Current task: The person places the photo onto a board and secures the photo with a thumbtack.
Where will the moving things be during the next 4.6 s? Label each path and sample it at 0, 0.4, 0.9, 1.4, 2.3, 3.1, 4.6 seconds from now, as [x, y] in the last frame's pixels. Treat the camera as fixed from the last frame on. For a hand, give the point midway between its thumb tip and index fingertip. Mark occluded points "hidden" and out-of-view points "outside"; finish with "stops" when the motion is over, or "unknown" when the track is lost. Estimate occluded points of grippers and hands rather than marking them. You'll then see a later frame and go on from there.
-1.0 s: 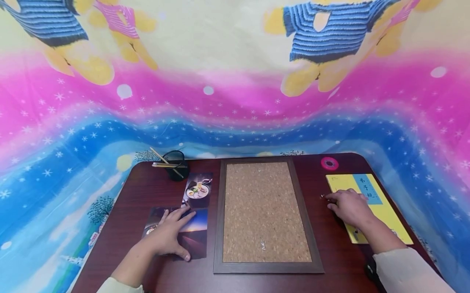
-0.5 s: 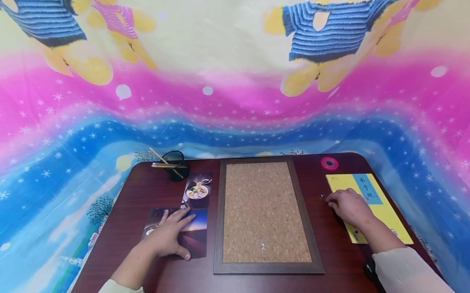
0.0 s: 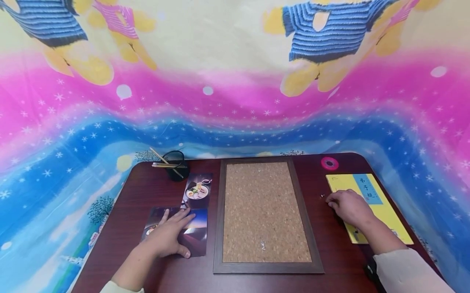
sunset landscape photo: [190, 232] [191, 231] [195, 226] [205, 222] [225, 223] [240, 227] [261, 228]
silver thumbtack: [328, 203] [326, 202] [323, 202] [316, 204] [299, 209] [282, 215] [269, 208]
left hand: [195, 236] [195, 233] [198, 226] [209, 223] [229, 223] [245, 228] [265, 229]
right hand: [331, 205] [329, 202] [325, 202] [318, 203] [302, 209] [285, 216] [272, 210]

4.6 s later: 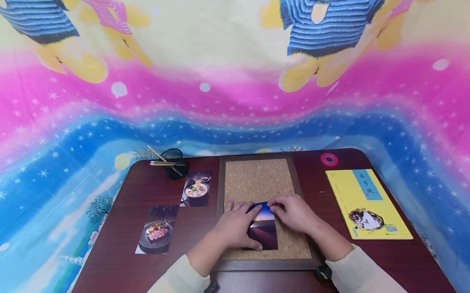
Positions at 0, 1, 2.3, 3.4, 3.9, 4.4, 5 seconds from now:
silver thumbtack: [269, 206] [260, 205] stops
right hand: [272, 208] [264, 206] [262, 206] [262, 204] [262, 204] [262, 204] [269, 201]

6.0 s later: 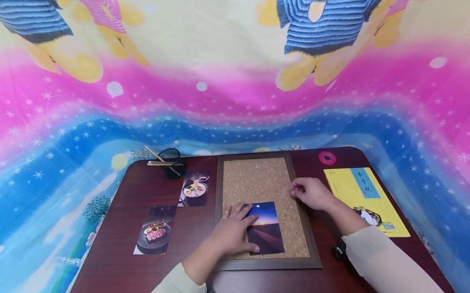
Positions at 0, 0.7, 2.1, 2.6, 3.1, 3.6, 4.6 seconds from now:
left hand: [262, 233] [255, 230] [188, 211] [173, 215] [164, 225] [162, 233] [160, 233]
right hand: [294, 193] [313, 191] [324, 190] [322, 190] [322, 191] [323, 193] [320, 188]

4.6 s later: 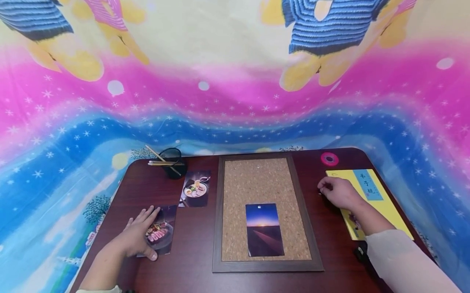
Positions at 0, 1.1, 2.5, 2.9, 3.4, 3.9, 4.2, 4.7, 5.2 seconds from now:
steak dish photo: [157, 230] [163, 219] [196, 194] [207, 189] [219, 183] [232, 177] [237, 174] [241, 175] [243, 176]
silver thumbtack: [319, 191] [316, 187] [292, 177] [288, 174] [282, 171] [277, 168] [275, 167] [269, 165] [259, 163]
left hand: [160, 233] [168, 218] [199, 196] [211, 191] [223, 185] [236, 178] [240, 176] [245, 176] [245, 177]
right hand: [323, 189] [320, 187] [295, 177] [290, 174] [285, 171] [280, 169] [278, 168] [272, 165] [262, 163]

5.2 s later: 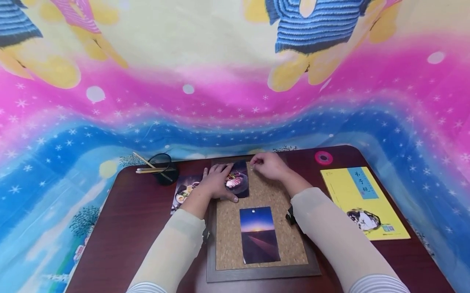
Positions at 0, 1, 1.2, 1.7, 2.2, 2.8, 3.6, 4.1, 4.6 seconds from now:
silver thumbtack: [252, 165] [235, 165] stops
right hand: [254, 165] [237, 165] [237, 164] [235, 167] [234, 167] [234, 165] [235, 165] [235, 164] [238, 162]

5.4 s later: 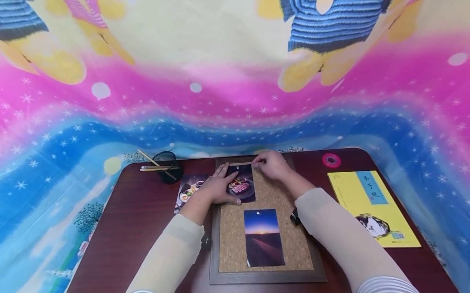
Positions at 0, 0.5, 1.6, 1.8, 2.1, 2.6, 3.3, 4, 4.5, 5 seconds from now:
left hand: [242, 186] [238, 186] [208, 192] [203, 194] [201, 195] [198, 198] [197, 200] [197, 200] [195, 197] [196, 195]
right hand: [256, 164] [268, 167] [295, 176] [302, 179] [312, 182] [320, 195] [322, 199] [323, 198] [321, 195] [320, 194]

